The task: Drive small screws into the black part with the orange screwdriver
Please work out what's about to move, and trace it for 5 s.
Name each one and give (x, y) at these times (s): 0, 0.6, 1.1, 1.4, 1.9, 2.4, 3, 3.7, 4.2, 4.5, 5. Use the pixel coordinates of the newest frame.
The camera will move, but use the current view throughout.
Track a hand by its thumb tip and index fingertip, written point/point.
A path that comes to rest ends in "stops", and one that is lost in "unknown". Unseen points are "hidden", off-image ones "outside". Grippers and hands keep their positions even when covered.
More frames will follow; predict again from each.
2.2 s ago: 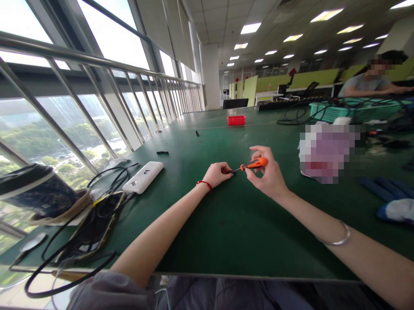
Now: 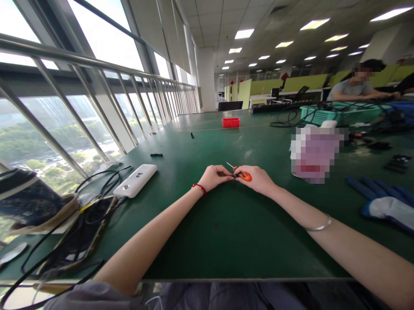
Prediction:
orange screwdriver: (242, 174) (242, 175) (242, 175) (241, 175) (241, 174) (243, 172) (247, 168) (248, 166) (249, 164) (236, 175) (237, 178)
small black plastic part: (234, 176) (234, 176) (233, 176) (234, 177) (232, 178) (234, 176) (231, 178) (232, 181) (205, 172) (190, 168) (162, 175)
right hand: (237, 179)/(234, 176) (237, 179)/(235, 177) (236, 179)/(235, 177) (235, 180)/(236, 178) (233, 178)/(235, 177) (236, 176)/(235, 175) (239, 169)/(239, 171) unknown

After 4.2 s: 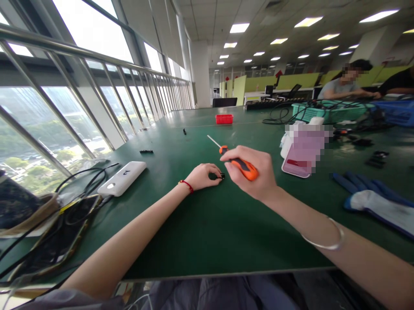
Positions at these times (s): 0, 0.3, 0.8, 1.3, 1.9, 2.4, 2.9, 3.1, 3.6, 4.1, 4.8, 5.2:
orange screwdriver: (235, 161) (227, 172) (227, 175) (227, 175) (227, 175) (235, 163) (244, 161) (242, 161) (236, 157) (227, 152) stops
small black plastic part: (195, 170) (181, 165) (151, 174) (152, 173) (153, 173) (155, 173) (215, 180) stops
right hand: (229, 166)/(225, 170) (224, 177)/(221, 175) (224, 180)/(222, 177) (224, 181)/(221, 178) (224, 182)/(221, 178) (230, 166)/(232, 163) (239, 154)/(244, 162) (237, 154)/(242, 162) (232, 142)/(237, 157) (221, 139)/(229, 146) (219, 144)/(224, 144) (218, 144)/(225, 146)

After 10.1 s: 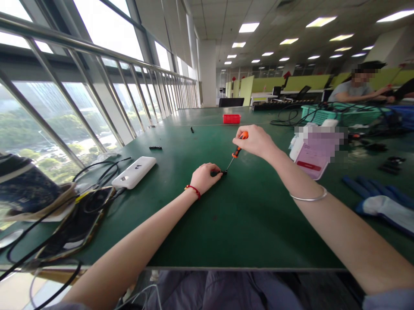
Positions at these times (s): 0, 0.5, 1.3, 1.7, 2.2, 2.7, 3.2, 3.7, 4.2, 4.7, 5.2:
orange screwdriver: (237, 150) (233, 151) (234, 151) (231, 152) (228, 151) (229, 152) (228, 153) (229, 152) (227, 149) stops
right hand: (236, 141)/(238, 143) (232, 141)/(235, 144) (232, 141)/(235, 144) (229, 145)/(230, 143) (225, 146)/(225, 142) (225, 143)/(229, 146) (224, 144)/(229, 147) (224, 143)/(229, 147) (222, 141)/(225, 139) (220, 136)/(225, 142) (219, 138)/(224, 142)

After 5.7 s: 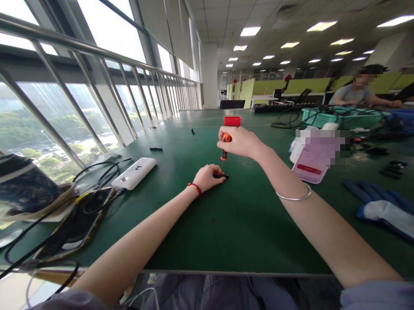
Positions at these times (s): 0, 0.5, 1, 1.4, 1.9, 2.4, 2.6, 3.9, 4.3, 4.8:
left hand: (224, 179)/(219, 179) (224, 179)/(220, 179) (224, 179)/(220, 179) (235, 192)/(228, 181) (237, 191)/(224, 175) (237, 190)/(224, 174) (237, 190)/(224, 174) (224, 180)/(220, 177) (224, 179)/(221, 177) (223, 179)/(224, 176)

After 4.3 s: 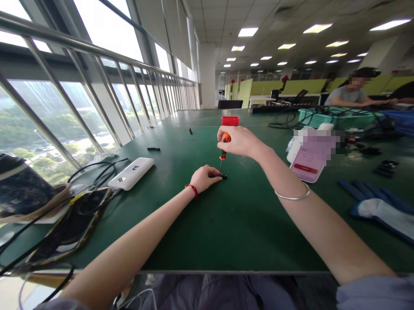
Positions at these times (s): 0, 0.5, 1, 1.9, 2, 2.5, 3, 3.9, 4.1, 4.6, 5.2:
orange screwdriver: (224, 152) (223, 152) (223, 152) (223, 152) (221, 152) (238, 152) (230, 168) stops
right hand: (219, 144)/(220, 144) (216, 141)/(223, 147) (218, 143)/(221, 144) (217, 147)/(219, 146) (216, 148)/(218, 147) (238, 154)/(233, 153) (225, 172)/(225, 170) (225, 176)/(224, 173) (226, 175)/(224, 173) (225, 176)/(224, 174) (227, 173)/(225, 170)

